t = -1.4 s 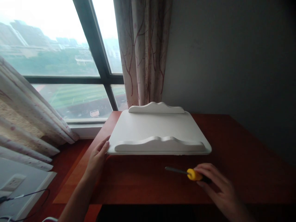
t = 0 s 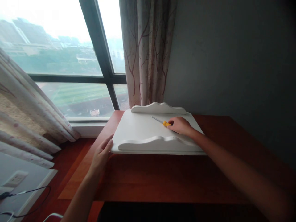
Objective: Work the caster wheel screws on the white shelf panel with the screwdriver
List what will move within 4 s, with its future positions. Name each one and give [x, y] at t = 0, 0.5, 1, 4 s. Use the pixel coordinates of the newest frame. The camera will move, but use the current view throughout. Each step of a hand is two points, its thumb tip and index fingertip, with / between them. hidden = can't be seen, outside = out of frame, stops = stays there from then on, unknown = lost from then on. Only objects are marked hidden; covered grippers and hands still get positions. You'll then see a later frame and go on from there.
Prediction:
yellow and black screwdriver: [166, 124] [166, 125] [210, 120] [210, 120]
left hand: [114, 140]/[115, 136] [114, 140]/[115, 135] [115, 141]/[114, 135] [163, 135]/[164, 133]
right hand: [168, 127]/[169, 126] [168, 129]/[168, 126] [192, 126]/[189, 126] [245, 143]/[242, 143]

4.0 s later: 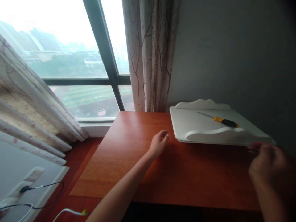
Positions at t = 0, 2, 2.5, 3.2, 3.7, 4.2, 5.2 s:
left hand: [168, 135]/[169, 133] [159, 145]/[159, 151] [159, 144]/[159, 151] [160, 145]/[159, 152] [160, 147]/[159, 153] [160, 149]/[159, 155] [160, 150]/[159, 155]

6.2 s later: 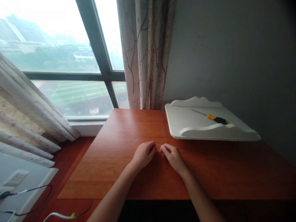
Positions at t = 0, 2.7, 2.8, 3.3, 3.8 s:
white shelf panel with caster wheels: [206, 121] [192, 125] [186, 127] [162, 135] [160, 136]
yellow and black screwdriver: [212, 117] [212, 117] [212, 117] [212, 117] [168, 130]
left hand: [155, 147]/[155, 153] [152, 134]/[152, 126] [144, 135]/[145, 127] [111, 146]/[113, 138] [107, 148]/[110, 140]
right hand: [161, 145]/[162, 154] [243, 139]/[241, 140] [236, 141]/[234, 142] [217, 157]/[215, 150] [178, 134]/[176, 129]

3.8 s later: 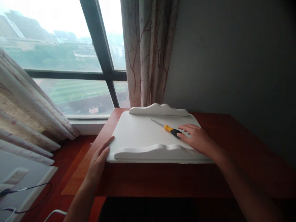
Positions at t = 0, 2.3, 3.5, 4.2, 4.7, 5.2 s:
yellow and black screwdriver: [169, 129] hidden [218, 155] [219, 156] [221, 163] [221, 163]
left hand: [110, 146]/[112, 138] [110, 146]/[111, 139] [110, 146]/[111, 138] [110, 146]/[112, 139] [113, 142]/[112, 140] [120, 127]/[119, 129]
right hand: [179, 133]/[177, 129] [213, 150]/[210, 148] [212, 149]/[209, 147] [212, 146]/[211, 146] [211, 139]/[210, 138] [206, 133]/[204, 134]

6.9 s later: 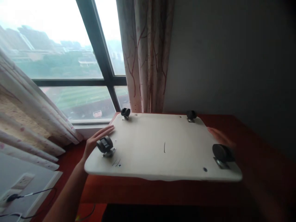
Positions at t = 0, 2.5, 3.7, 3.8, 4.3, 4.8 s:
white shelf panel with caster wheels: [161, 143] [157, 141] [158, 140] [158, 140] [158, 137] [158, 134]
yellow and black screwdriver: hidden [259, 155] [239, 153] [240, 153] [238, 151] [238, 150]
left hand: [111, 142]/[113, 136] [150, 184]/[153, 170] [158, 179]/[159, 164] [158, 177]/[159, 162] [158, 173]/[159, 158] [155, 178]/[157, 162]
right hand: [213, 142]/[206, 130] [274, 141]/[274, 132] [251, 139]/[253, 131] [251, 139]/[253, 132] [251, 138]/[254, 131] [249, 137]/[254, 130]

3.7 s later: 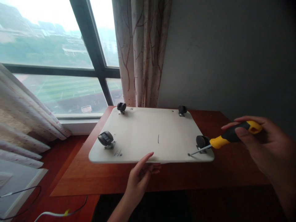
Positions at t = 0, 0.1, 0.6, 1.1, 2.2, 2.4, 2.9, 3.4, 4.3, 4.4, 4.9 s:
yellow and black screwdriver: [224, 140] [224, 140] [223, 138] [223, 137] [211, 130] [209, 127] [207, 127] [207, 128] [212, 130] stops
left hand: [152, 168]/[153, 154] [152, 166]/[153, 153] [152, 162]/[153, 149] [148, 167]/[151, 153] [148, 164]/[151, 150] [148, 164]/[151, 150] [148, 164]/[151, 150] [151, 163]/[152, 148] [193, 155]/[188, 145] [192, 155]/[188, 146] [189, 155]/[186, 145]
right hand: [234, 127]/[235, 122] [234, 128]/[236, 122] [234, 127]/[237, 121] [232, 125]/[236, 120] [215, 122]/[218, 114] [213, 121]/[216, 105] [215, 118]/[213, 106] [214, 122]/[210, 107] [215, 121]/[214, 114] [217, 122]/[212, 111] [221, 124]/[213, 112]

